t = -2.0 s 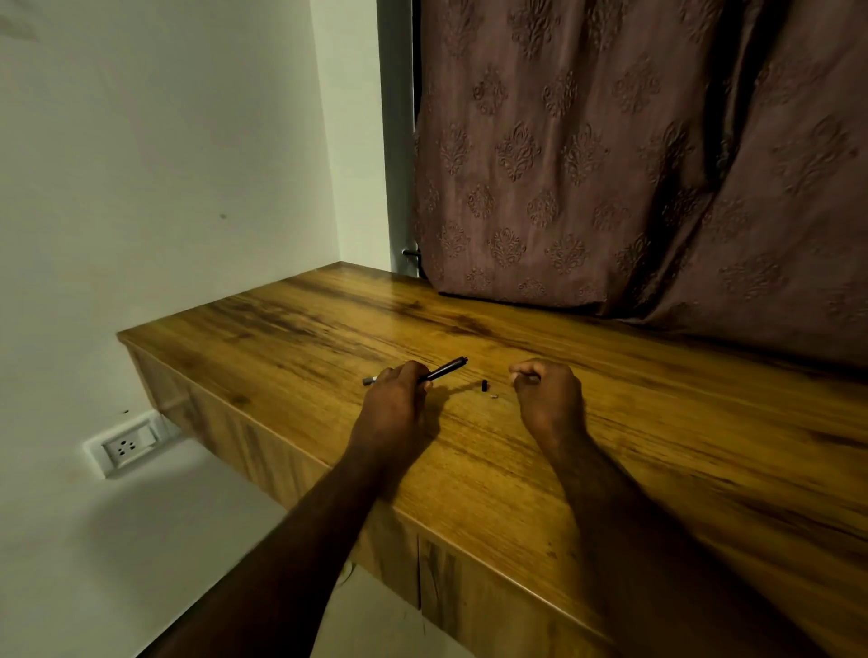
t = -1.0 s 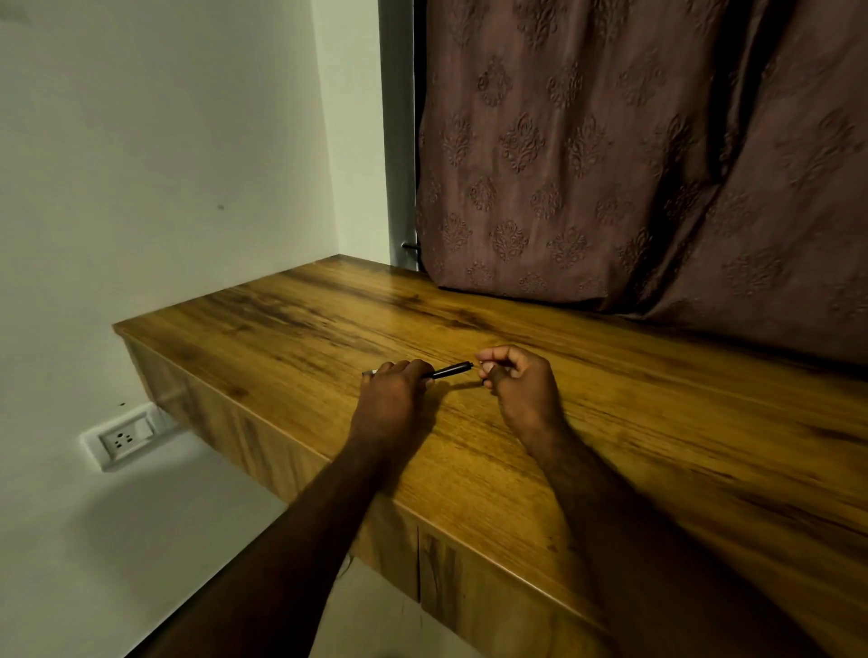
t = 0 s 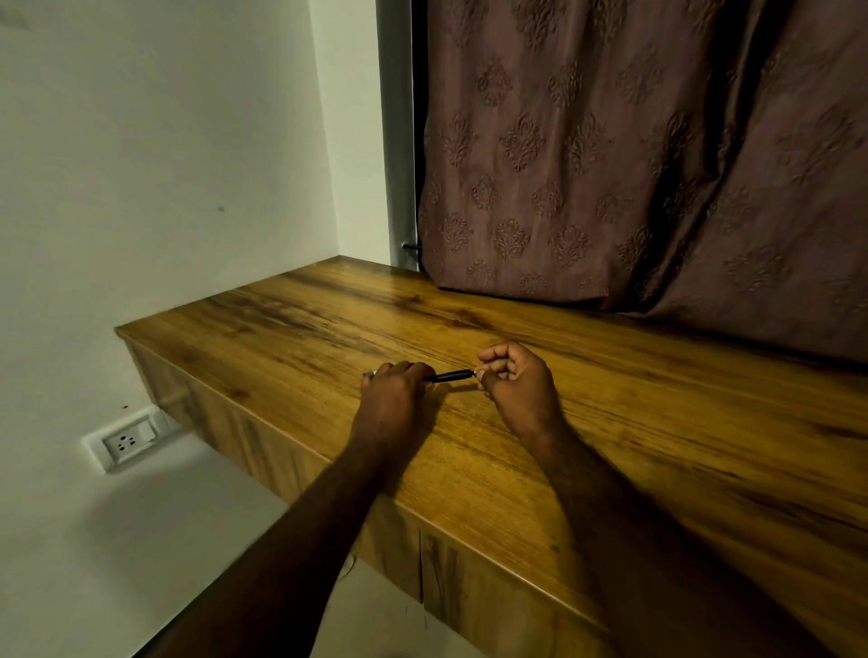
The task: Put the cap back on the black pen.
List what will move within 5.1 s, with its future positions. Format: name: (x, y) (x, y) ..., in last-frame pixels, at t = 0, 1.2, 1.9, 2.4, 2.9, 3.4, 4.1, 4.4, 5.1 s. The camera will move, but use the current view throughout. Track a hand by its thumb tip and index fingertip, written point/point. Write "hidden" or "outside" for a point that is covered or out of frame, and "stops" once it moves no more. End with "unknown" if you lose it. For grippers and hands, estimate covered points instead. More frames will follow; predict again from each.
small black pen cap: (486, 379) (486, 379) (486, 379) (486, 379) (484, 380) (481, 365) (476, 367) stops
right hand: (479, 372)/(478, 359) (477, 364)/(473, 367) (479, 362)/(474, 369) (503, 346)/(497, 365) (486, 375)/(478, 374) (486, 370)/(483, 361) (482, 369)/(478, 362) (483, 371)/(478, 364) (476, 368)/(473, 371)

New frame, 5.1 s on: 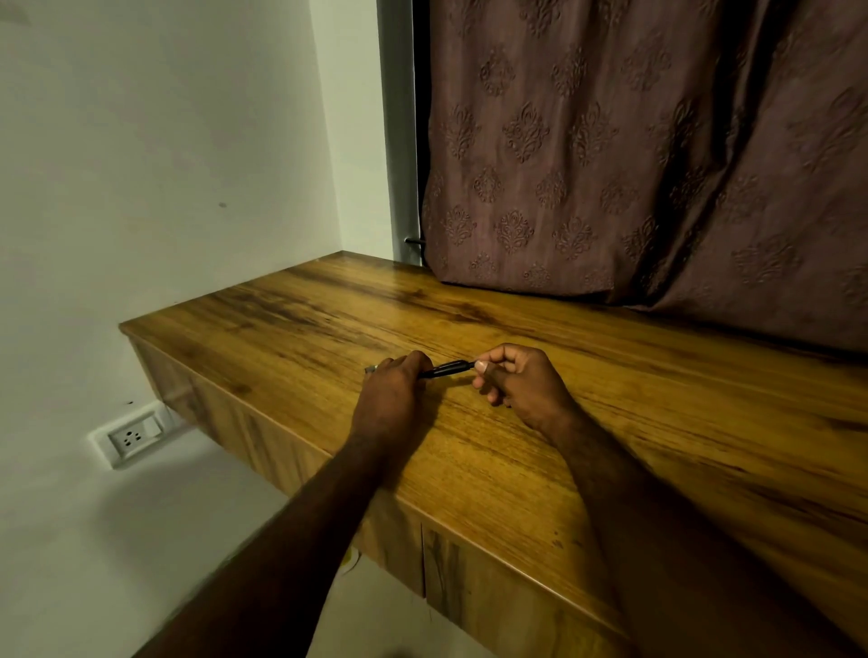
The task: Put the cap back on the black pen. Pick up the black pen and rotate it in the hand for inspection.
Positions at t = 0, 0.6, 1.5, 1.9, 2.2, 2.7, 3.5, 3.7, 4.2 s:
black pen: (429, 373) (431, 372) (467, 353) (467, 355) (471, 359) (494, 348) (496, 343) (488, 352) (498, 340)
left hand: (442, 376)/(433, 376) (449, 376)/(435, 375) (427, 367)/(431, 374) (421, 382)/(426, 379) (428, 393)/(429, 394) (429, 391)/(431, 384) (412, 392)/(426, 379) stops
right hand: (479, 363)/(475, 366) (480, 358)/(477, 360) (499, 338)/(497, 340) (493, 342)/(489, 340) (485, 343)/(508, 320) (498, 337)/(536, 303) (497, 331)/(534, 297) (488, 339)/(523, 303) (501, 326)/(540, 293)

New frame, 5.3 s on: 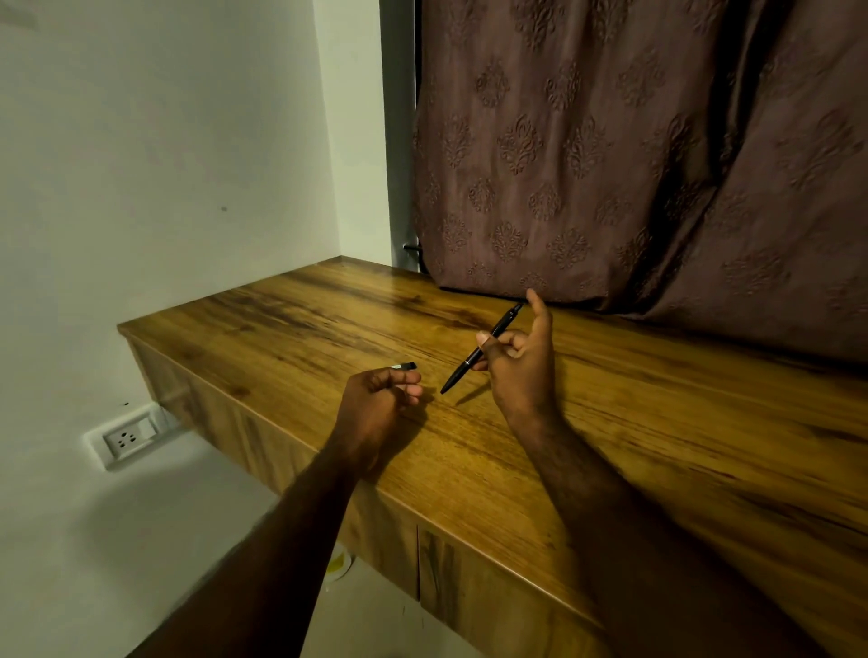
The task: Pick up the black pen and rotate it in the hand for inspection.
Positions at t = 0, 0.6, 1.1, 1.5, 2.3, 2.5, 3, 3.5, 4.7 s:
black pen: (483, 347) (481, 351) (486, 347) (494, 346) (490, 341) (490, 338) (494, 339) (497, 334) (501, 331)
right hand: (483, 333)/(527, 291) (482, 334)/(516, 296) (485, 335)/(529, 292) (497, 332)/(533, 302) (491, 328)/(530, 291) (491, 325)/(526, 287) (497, 322)/(532, 285) (497, 320)/(537, 281) (509, 318)/(549, 293)

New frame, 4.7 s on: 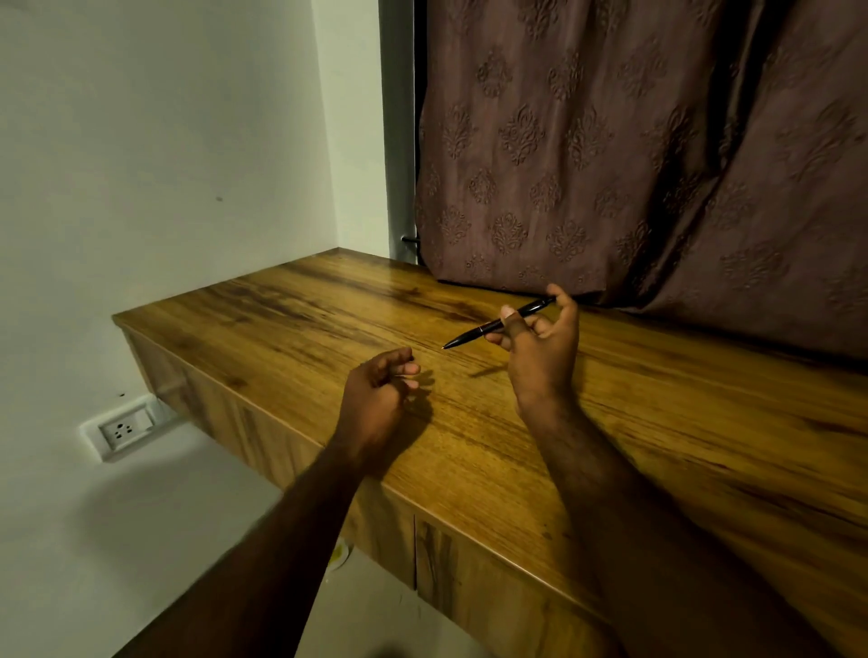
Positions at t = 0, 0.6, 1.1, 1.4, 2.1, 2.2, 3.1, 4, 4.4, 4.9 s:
left hand: (407, 390)/(412, 358) (428, 380)/(422, 345) (423, 383)/(418, 349) (423, 383)/(418, 347) (421, 383)/(419, 337) (422, 383)/(420, 337) (425, 384)/(425, 337) (434, 388)/(439, 343) stops
right hand: (507, 309)/(547, 285) (506, 311)/(555, 291) (508, 311)/(550, 290) (508, 310)/(561, 289) (516, 312)/(554, 294) (515, 313)/(554, 293) (510, 312)/(549, 292) (505, 320)/(548, 300) stops

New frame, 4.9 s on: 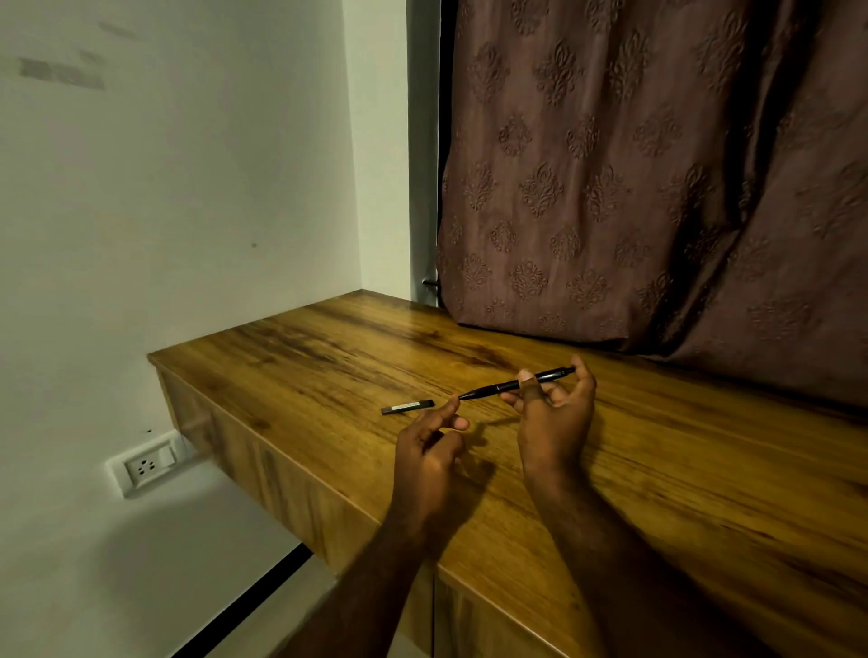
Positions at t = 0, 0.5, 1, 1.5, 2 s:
black pen: (517, 384) (481, 402) (427, 422) (419, 419) (414, 421)
left hand: (458, 436)/(463, 394) (441, 419)/(446, 409) (381, 432)/(377, 429) (368, 430)/(369, 431) (366, 421)/(367, 416)
right hand: (525, 373)/(573, 354) (489, 392)/(522, 368) (450, 421)/(452, 415) (444, 417)/(445, 413) (443, 417)/(447, 397)

